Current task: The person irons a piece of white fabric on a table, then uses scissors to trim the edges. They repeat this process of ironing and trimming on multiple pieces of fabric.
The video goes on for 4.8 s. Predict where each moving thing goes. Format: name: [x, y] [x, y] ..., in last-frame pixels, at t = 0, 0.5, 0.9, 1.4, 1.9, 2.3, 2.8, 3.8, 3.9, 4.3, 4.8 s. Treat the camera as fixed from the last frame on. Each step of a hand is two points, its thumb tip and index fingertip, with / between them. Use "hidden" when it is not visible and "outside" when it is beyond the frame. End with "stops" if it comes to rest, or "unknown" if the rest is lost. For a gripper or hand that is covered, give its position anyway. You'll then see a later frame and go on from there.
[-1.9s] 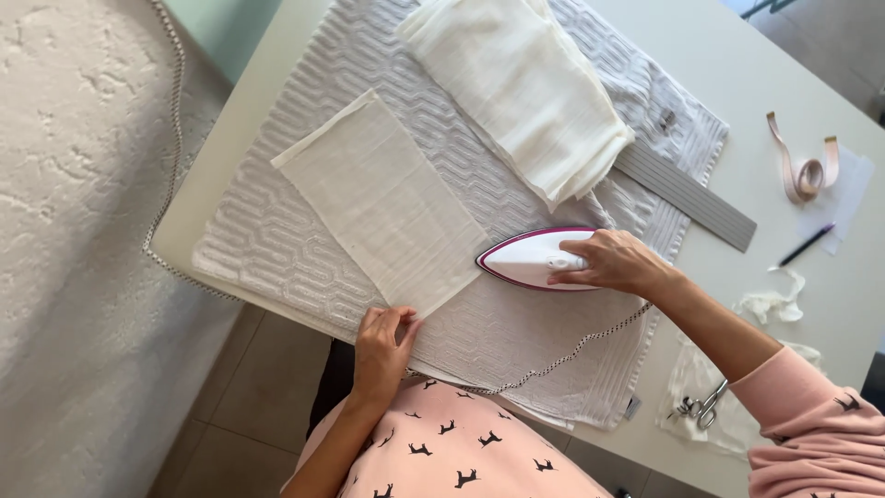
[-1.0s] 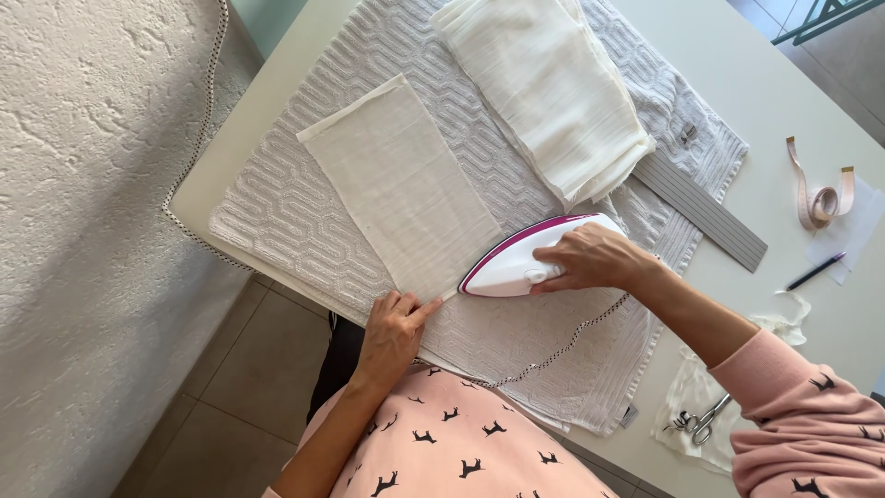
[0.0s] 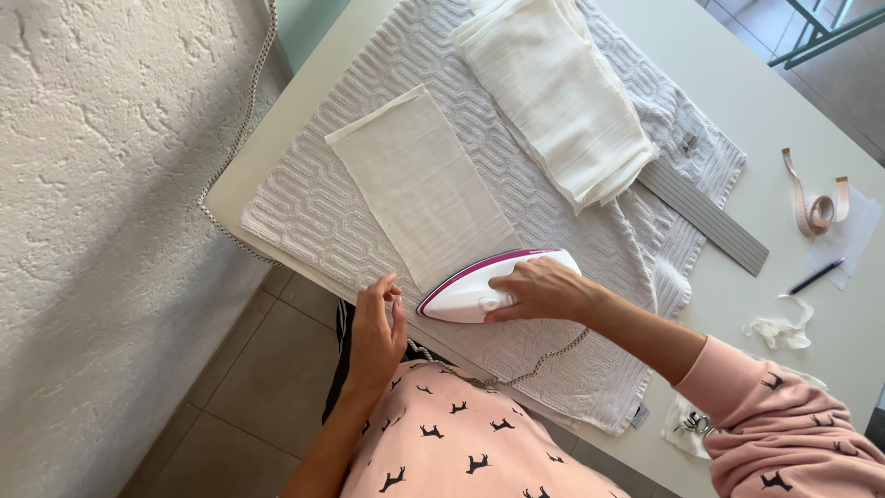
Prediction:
white and magenta iron: [495, 288] [538, 291] [537, 279] [490, 307] [474, 323] [476, 318] [505, 292] [488, 309] [478, 300] [465, 280] [462, 279]
left hand: [398, 302]/[398, 276] [459, 338]/[463, 297] [457, 339]/[462, 298] [439, 344]/[445, 311] [416, 348]/[422, 322] [437, 355]/[441, 325] [444, 351]/[451, 317] [393, 311]/[405, 287] [386, 300]/[397, 275] [339, 202]/[346, 172] [378, 174]/[371, 121]
right hand: [489, 316]/[501, 296] [526, 287]/[543, 293] [529, 266]/[547, 291] [474, 302]/[496, 309] [452, 320]/[477, 317] [458, 312]/[481, 311] [494, 285]/[515, 294] [458, 310]/[478, 312] [452, 305]/[473, 307] [450, 299]/[474, 302] [447, 301]/[466, 320]

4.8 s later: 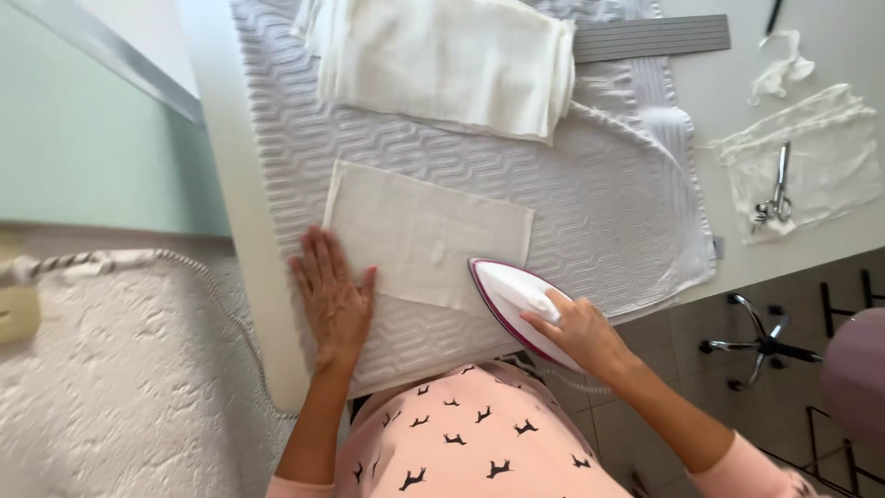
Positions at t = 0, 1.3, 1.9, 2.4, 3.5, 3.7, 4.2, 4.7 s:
white and magenta iron: [527, 308] [545, 281] [377, 239] [483, 189] [637, 237] stops
white rectangular fabric piece: [429, 238] [429, 238] [429, 238] [429, 238] [431, 234] [451, 143] [462, 56] [462, 56]
metal scissors: [777, 191] [777, 191] [777, 191] [777, 191] [777, 191] [777, 191] [777, 191] [754, 183]
left hand: [375, 268]/[330, 234] [370, 269]/[327, 236] [362, 292]/[310, 266] [326, 226]/[308, 211] [336, 153]/[334, 147] [339, 63]/[336, 54] [522, 11]/outside [756, 152]/[757, 136]
right hand: [520, 318]/[542, 312] [540, 256]/[552, 282] [344, 241]/[374, 226] [462, 183]/[488, 198] [533, 206]/[542, 199] [560, 114]/[571, 109] [751, 96]/[753, 88] [750, 187]/[764, 185]

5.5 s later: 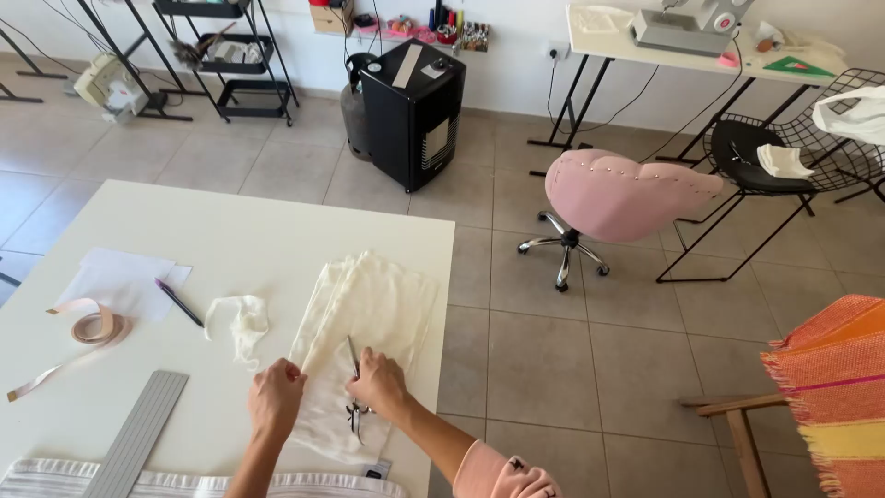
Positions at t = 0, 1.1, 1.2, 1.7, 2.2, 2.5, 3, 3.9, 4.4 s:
white rectangular fabric piece: [362, 353] [359, 359] [351, 360] outside outside outside outside outside outside
metal scissors: [355, 387] [415, 363] [421, 335] [377, 311] [385, 307] stops
left hand: [301, 378]/[294, 377] [328, 354]/[324, 365] [294, 326]/[302, 329] [52, 495]/[61, 486] outside unknown
right hand: [357, 377]/[366, 370] [408, 341]/[417, 330] [413, 327]/[427, 313] [367, 345]/[367, 317] outside outside outside outside outside

